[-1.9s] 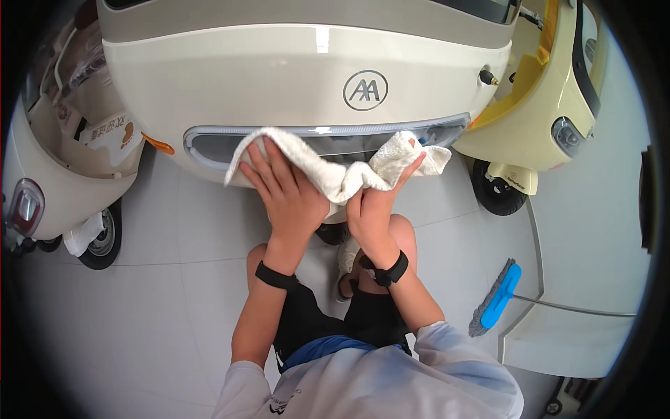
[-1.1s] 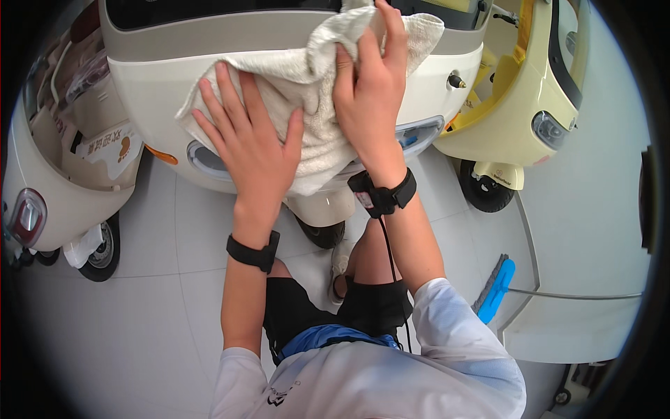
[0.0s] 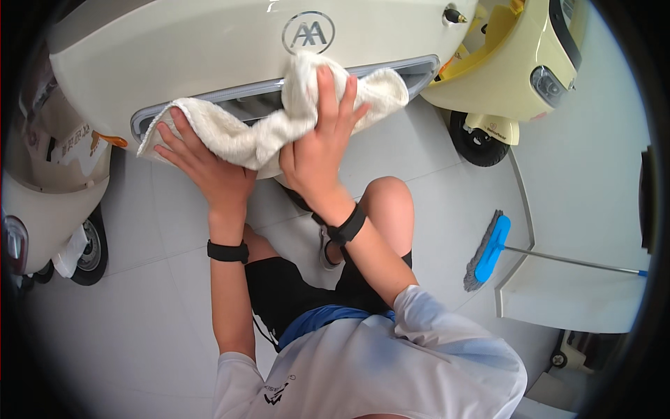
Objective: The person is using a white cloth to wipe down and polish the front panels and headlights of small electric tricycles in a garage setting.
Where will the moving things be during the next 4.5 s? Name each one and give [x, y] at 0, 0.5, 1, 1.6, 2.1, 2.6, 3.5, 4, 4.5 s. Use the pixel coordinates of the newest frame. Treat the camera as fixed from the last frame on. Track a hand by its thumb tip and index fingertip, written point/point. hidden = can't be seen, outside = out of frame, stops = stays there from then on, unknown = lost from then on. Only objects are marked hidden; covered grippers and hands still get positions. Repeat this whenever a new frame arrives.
white cloth: [272, 128] [375, 90] [311, 148] [303, 158] [316, 145] [316, 147] [306, 151] stops
left hand: [261, 133]/[184, 111] [354, 119]/[359, 77] [293, 152]/[301, 131] [287, 159]/[289, 136] [292, 158]/[288, 136] [288, 156]/[293, 136] unknown
right hand: [291, 126]/[295, 91] [406, 82]/[429, 65] [304, 160]/[313, 141] [306, 166]/[313, 149] [323, 154]/[333, 138] [342, 150]/[360, 136] [325, 148]/[364, 126] [330, 148]/[364, 127] [333, 146]/[370, 124]

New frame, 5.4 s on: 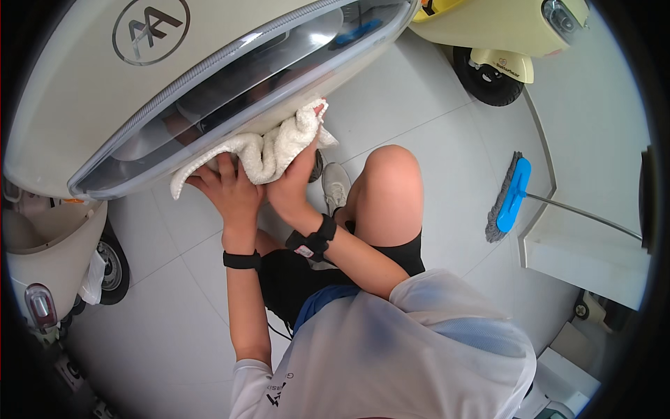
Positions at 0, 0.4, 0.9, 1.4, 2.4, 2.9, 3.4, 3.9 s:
white cloth: [267, 155] [321, 109] [298, 133] [292, 135] [290, 137] [302, 130] [294, 139] [296, 140]
left hand: [258, 155]/[242, 145] [293, 143]/[296, 118] [271, 158]/[261, 142] [268, 160]/[263, 144] [264, 159]/[260, 142] [265, 161]/[266, 145] [263, 159]/[261, 148] [261, 162]/[259, 149]
right hand: [260, 147]/[302, 107] [356, 75]/[386, 63] [287, 129]/[305, 102] [273, 144]/[294, 114] [289, 133]/[312, 104] [300, 126]/[322, 93] [311, 124]/[323, 99] [314, 122]/[323, 99]

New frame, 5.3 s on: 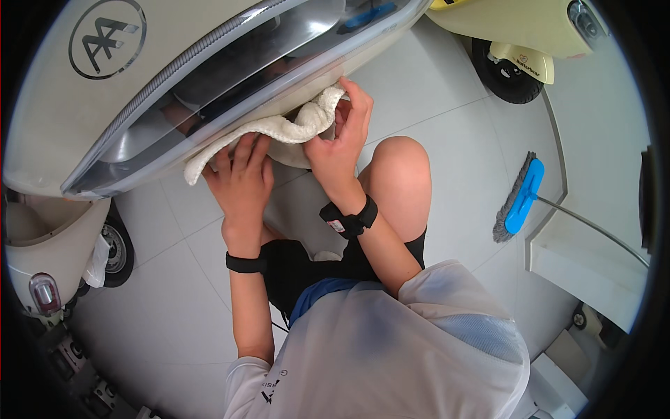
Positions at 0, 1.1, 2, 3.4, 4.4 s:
white cloth: [285, 130] [284, 132] [286, 123] [302, 65] [210, 92]
left hand: [261, 155]/[259, 136] [263, 154]/[259, 138] [263, 153]/[263, 137] [298, 125]/[287, 112] [215, 126]/[199, 103]
right hand: [306, 118]/[340, 76] [300, 119]/[339, 76] [297, 117]/[338, 82] [270, 90]/[308, 17] [215, 100]/[173, 58]

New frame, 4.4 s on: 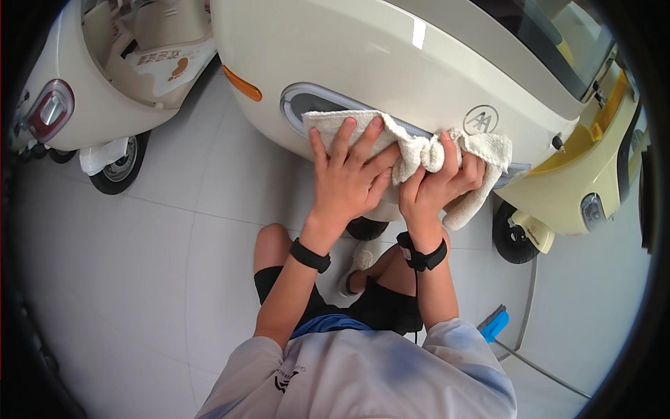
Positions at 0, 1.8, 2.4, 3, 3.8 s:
white cloth: [417, 153] [431, 184] [465, 166] [464, 164] [372, 103]
left hand: [384, 167]/[392, 147] [397, 202]/[411, 173] [429, 178]/[442, 147] [454, 165]/[460, 134] [372, 116]/[361, 83]
right hand: [419, 160]/[442, 131] [476, 183]/[498, 162] [508, 165]/[525, 153] [497, 167]/[535, 154] [376, 112]/[409, 48]

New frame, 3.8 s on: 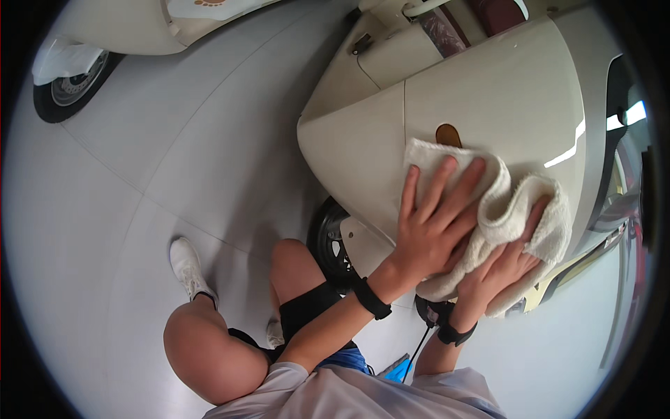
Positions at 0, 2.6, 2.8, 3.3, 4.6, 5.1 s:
white cloth: [492, 220] [410, 288] [391, 282] [449, 277] [369, 272] [367, 271]
left hand: [485, 229]/[488, 195] [416, 287]/[442, 275] [393, 281]/[415, 267] [440, 282]/[459, 263] [352, 283]/[371, 263] [354, 271]/[357, 241]
right hand: [502, 236]/[540, 203] [391, 275]/[421, 273] [381, 283]/[399, 271] [438, 281]/[460, 264] [371, 284]/[383, 263] [374, 277]/[393, 262]

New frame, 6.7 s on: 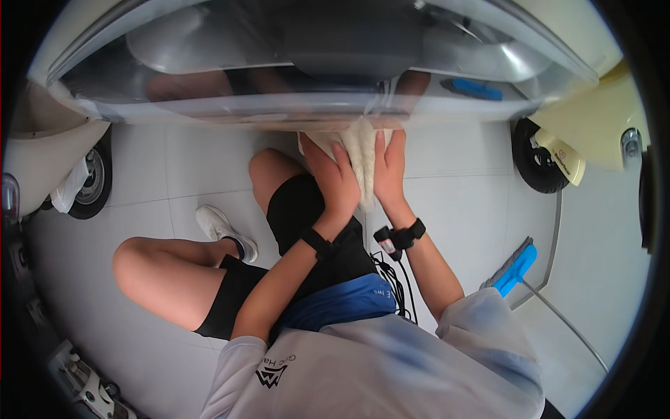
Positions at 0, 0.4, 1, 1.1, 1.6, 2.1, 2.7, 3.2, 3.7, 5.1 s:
white cloth: [360, 152] [361, 157] [351, 157] [343, 157] [342, 157] [349, 157] [345, 157] hidden hidden hidden
left hand: [333, 142]/[306, 125] [338, 127]/[322, 114] [326, 112]/[320, 106] [322, 111]/[314, 105] [332, 117]/[316, 102] [328, 111]/[305, 104] [312, 121]/[318, 113] [319, 116]/[319, 107] [342, 126]/[336, 115] [400, 134]/[394, 120]
right hand: [378, 131]/[383, 116] [366, 119]/[368, 113] [335, 111]/[341, 104] [332, 113]/[337, 112] [316, 115]/[322, 103] [319, 113]/[326, 101] [326, 118]/[327, 104] [386, 104]/[387, 95] [405, 110]/[407, 103] [398, 102]/[392, 96]

